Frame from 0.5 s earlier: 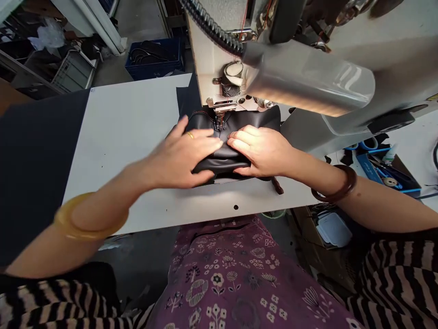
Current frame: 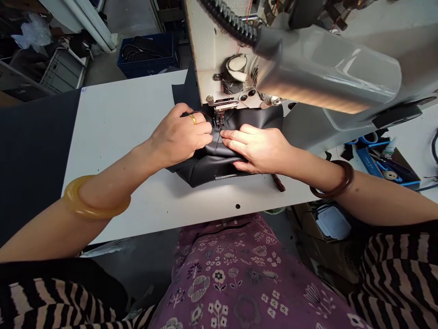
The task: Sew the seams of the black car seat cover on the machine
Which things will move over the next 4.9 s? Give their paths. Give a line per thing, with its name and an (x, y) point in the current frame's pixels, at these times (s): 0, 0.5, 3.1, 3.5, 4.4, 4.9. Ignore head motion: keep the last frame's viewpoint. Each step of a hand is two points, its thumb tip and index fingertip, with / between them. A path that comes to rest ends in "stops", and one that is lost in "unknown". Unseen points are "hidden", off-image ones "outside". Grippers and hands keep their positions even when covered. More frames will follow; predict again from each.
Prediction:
left hand: (198, 133)/(204, 142) (192, 132)/(203, 138) (204, 144)/(225, 133) (205, 143)/(225, 133) (201, 144)/(222, 134) (200, 135)/(211, 142)
right hand: (235, 158)/(225, 142) (233, 143)/(230, 141) unknown

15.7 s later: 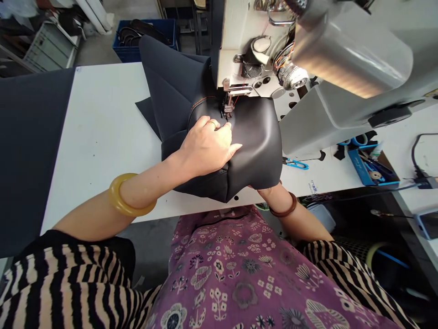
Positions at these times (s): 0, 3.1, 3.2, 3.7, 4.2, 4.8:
black car seat cover: (216, 133) (216, 121) stops
left hand: (237, 147)/(226, 140) (216, 158)/(232, 141) (219, 156)/(233, 141) (221, 152)/(232, 140) (220, 151)/(232, 136) (218, 154)/(231, 136)

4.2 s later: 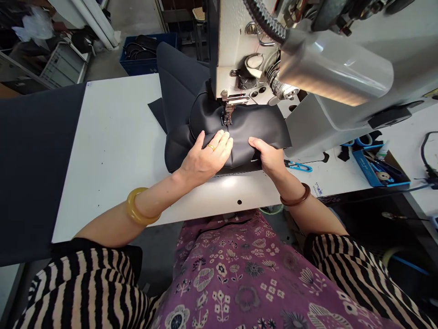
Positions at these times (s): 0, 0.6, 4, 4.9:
left hand: (221, 156)/(232, 141) (219, 159)/(232, 142) (207, 152)/(230, 149) (204, 143)/(226, 138)
right hand: (249, 139)/(256, 143) (249, 138)/(255, 143) (243, 133)/(245, 144) (246, 123)/(251, 138)

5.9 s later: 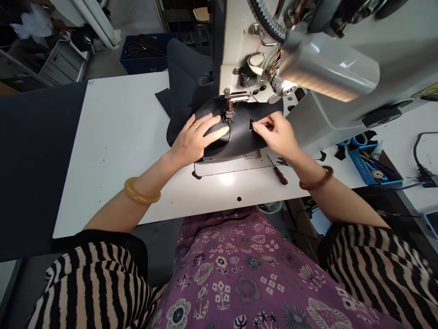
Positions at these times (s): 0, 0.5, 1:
left hand: (200, 136)/(223, 130) (186, 152)/(181, 135) (184, 154)/(175, 144)

